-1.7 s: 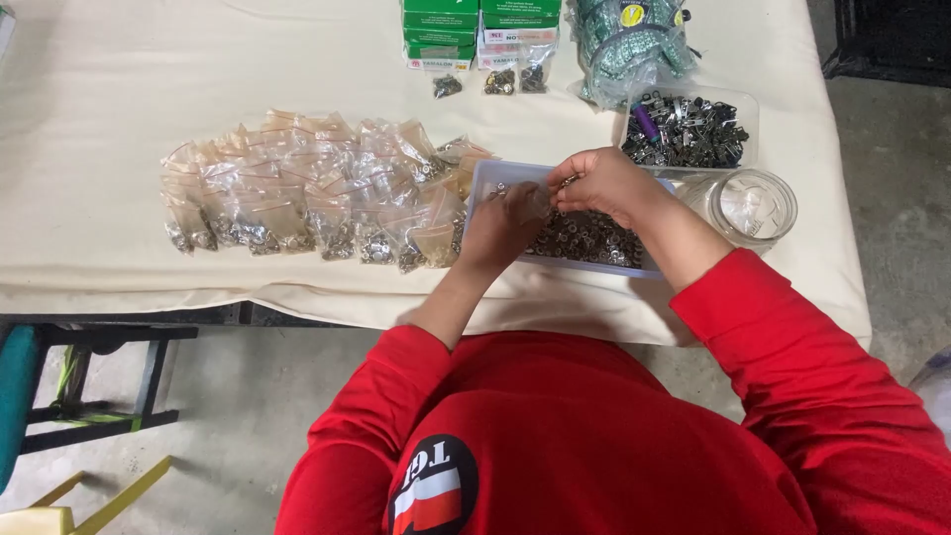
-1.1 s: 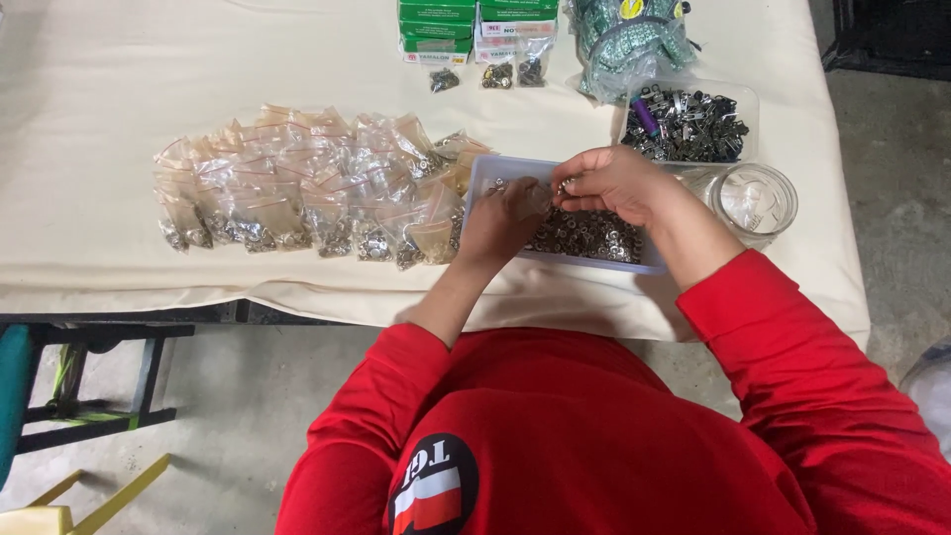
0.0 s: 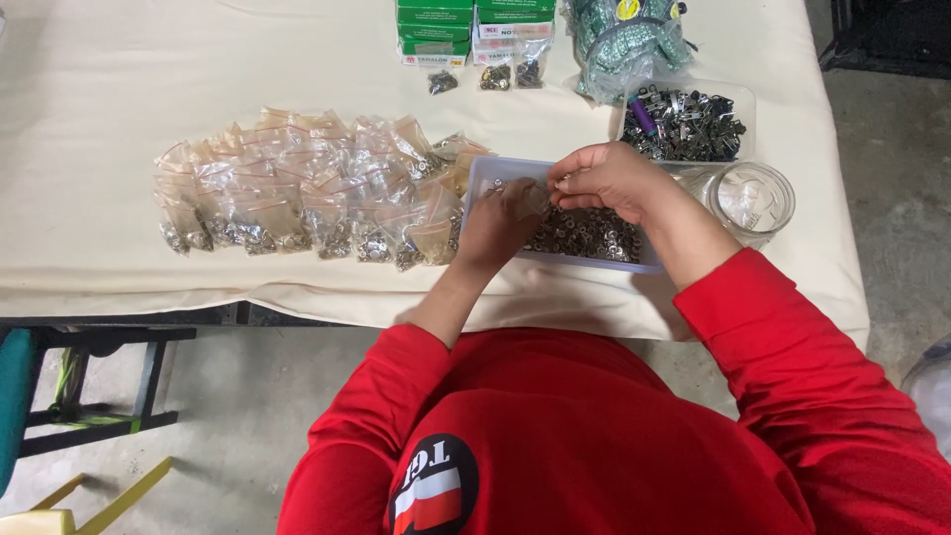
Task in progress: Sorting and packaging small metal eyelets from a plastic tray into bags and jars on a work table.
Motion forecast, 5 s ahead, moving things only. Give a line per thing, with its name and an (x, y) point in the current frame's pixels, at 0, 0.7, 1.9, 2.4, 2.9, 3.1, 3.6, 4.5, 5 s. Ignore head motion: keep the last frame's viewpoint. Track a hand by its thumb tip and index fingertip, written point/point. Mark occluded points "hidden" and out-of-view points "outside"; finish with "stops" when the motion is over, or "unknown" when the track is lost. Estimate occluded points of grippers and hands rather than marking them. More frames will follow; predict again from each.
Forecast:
handful of metal eyelets: (559, 183) (578, 178) (567, 179) (552, 186) (573, 184) (562, 185) (564, 180) (546, 187) hidden
left hand: (540, 214)/(533, 183) (540, 214)/(533, 181) (539, 217)/(533, 182) (542, 208)/(533, 183) (541, 216)/(533, 183) (539, 216)/(534, 180) (541, 213)/(532, 181) (542, 215)/(530, 183) (550, 212)/(552, 172)
right hand: (562, 188)/(550, 173) (572, 168)/(558, 158) (573, 185)/(558, 167) (560, 189)/(548, 174) (572, 177)/(560, 163) (565, 183)/(546, 171) (571, 183)/(551, 161) (558, 188)/(527, 175) (553, 198)/(544, 198)

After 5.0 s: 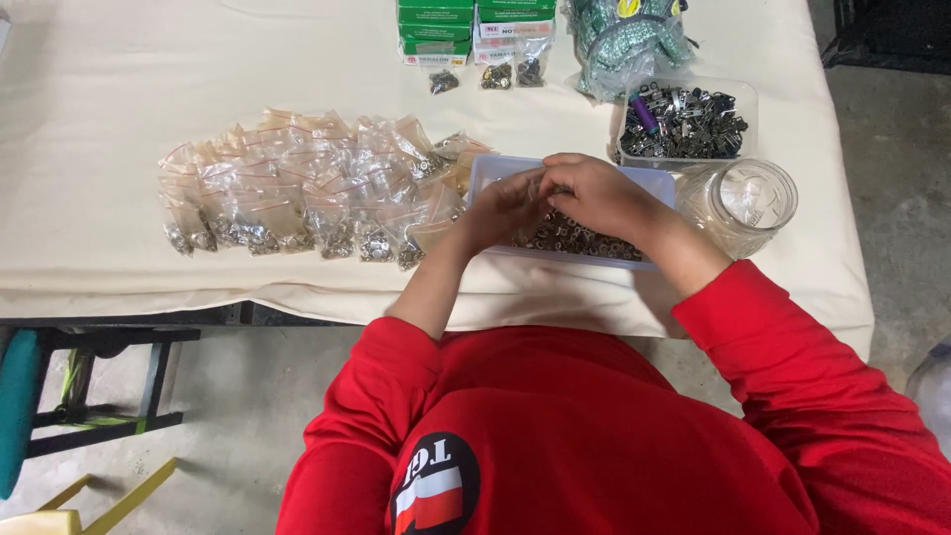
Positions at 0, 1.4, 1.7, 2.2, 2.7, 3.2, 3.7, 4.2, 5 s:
small clear zip bag: (526, 213) (450, 132) (452, 126) (470, 119) (477, 108) (472, 141) stops
left hand: (551, 210)/(553, 170) (435, 101)/(450, 81) (433, 105)/(448, 89) (462, 110)/(460, 114) (461, 102)/(461, 86) (452, 143)/(469, 132) (448, 165)/(455, 124) (483, 205)/(494, 165) (601, 210)/(618, 189)
right hand: (554, 197)/(545, 196) (624, 257)/(613, 233) (624, 267)/(612, 247) (628, 279)/(612, 263) (631, 280)/(613, 264) (643, 271)/(623, 258) (749, 196)/(732, 192) (716, 210)/(712, 212) (627, 219)/(627, 208)

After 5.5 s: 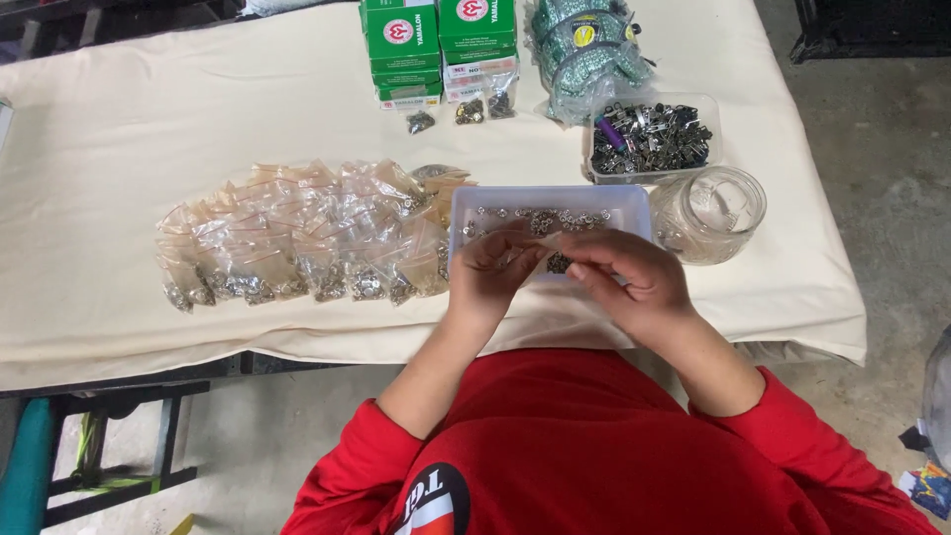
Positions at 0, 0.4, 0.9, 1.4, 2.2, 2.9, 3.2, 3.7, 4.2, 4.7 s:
small clear zip bag: (550, 250) (556, 260) (543, 262) (543, 300) (460, 228) (484, 225) (486, 222) (489, 226) (493, 212) (508, 225)
left hand: (547, 246)/(540, 238) (558, 257)/(563, 246) (541, 261)/(534, 282) (556, 308)/(571, 289) (470, 220)/(464, 186) (494, 230)/(482, 198) (496, 233)/(483, 199) (494, 230)/(483, 200) (509, 223)/(492, 188) (529, 230)/(512, 195)
right hand: (572, 267)/(566, 245) (568, 259)/(561, 247) (565, 274)/(558, 261) (557, 326)/(538, 317) (580, 263)/(587, 268) (585, 240)/(584, 233) (582, 229)/(585, 223) (527, 267)/(523, 225) (549, 238)/(541, 228) (565, 214)/(552, 201)

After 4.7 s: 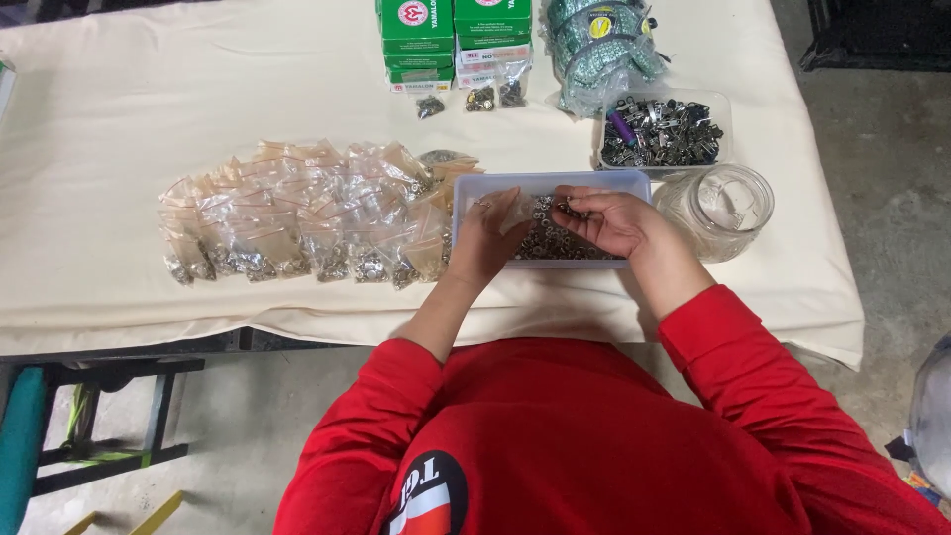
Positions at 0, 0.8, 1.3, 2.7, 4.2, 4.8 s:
handful of metal eyelets: (566, 205) (545, 193) (554, 191) (544, 194) stops
right hand: (571, 204)/(559, 191) (544, 195)/(530, 185) (552, 196)/(535, 185) (543, 200)/(531, 187) (548, 203)/(528, 188) (543, 198)/(531, 183)

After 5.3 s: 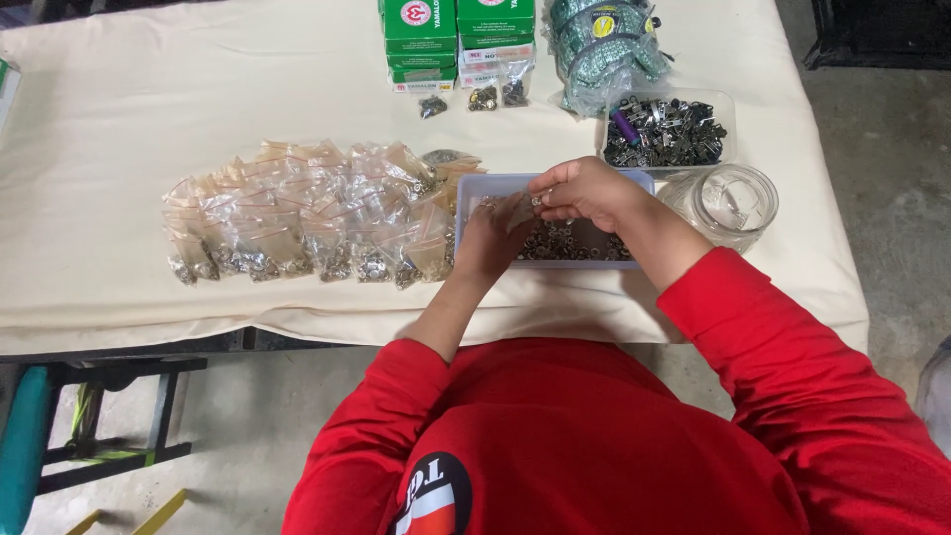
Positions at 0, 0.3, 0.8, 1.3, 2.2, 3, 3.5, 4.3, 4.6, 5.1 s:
handful of metal eyelets: (541, 199) (541, 201) (561, 188) (541, 196) (537, 200) (545, 197) (543, 193) hidden hidden hidden
right hand: (545, 201)/(532, 187) (547, 198)/(533, 184) (564, 194)/(550, 174) (543, 204)/(531, 187) (543, 200)/(533, 191) (547, 189)/(534, 184) (547, 186)/(539, 176) (555, 208)/(546, 206) (531, 262)/(538, 236) (567, 218)/(561, 207)

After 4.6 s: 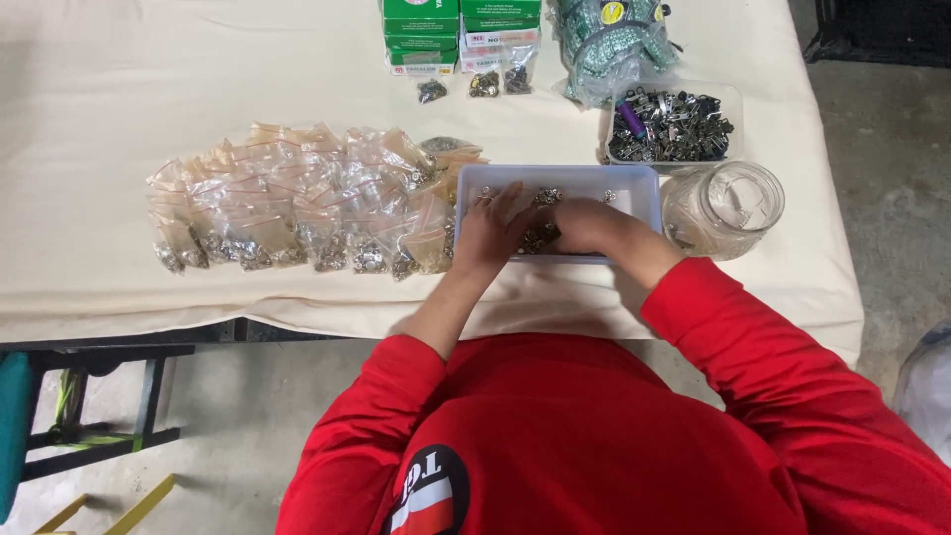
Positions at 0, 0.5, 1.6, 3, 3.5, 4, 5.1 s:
handful of metal eyelets: hidden (576, 216) (548, 189) (562, 184) (548, 189) (545, 189) (561, 186)
right hand: (532, 258)/(539, 230) (571, 214)/(565, 202) (547, 197)/(534, 181) (562, 187)/(549, 171) (547, 183)/(534, 172) (547, 192)/(530, 180) (563, 189)/(546, 173)

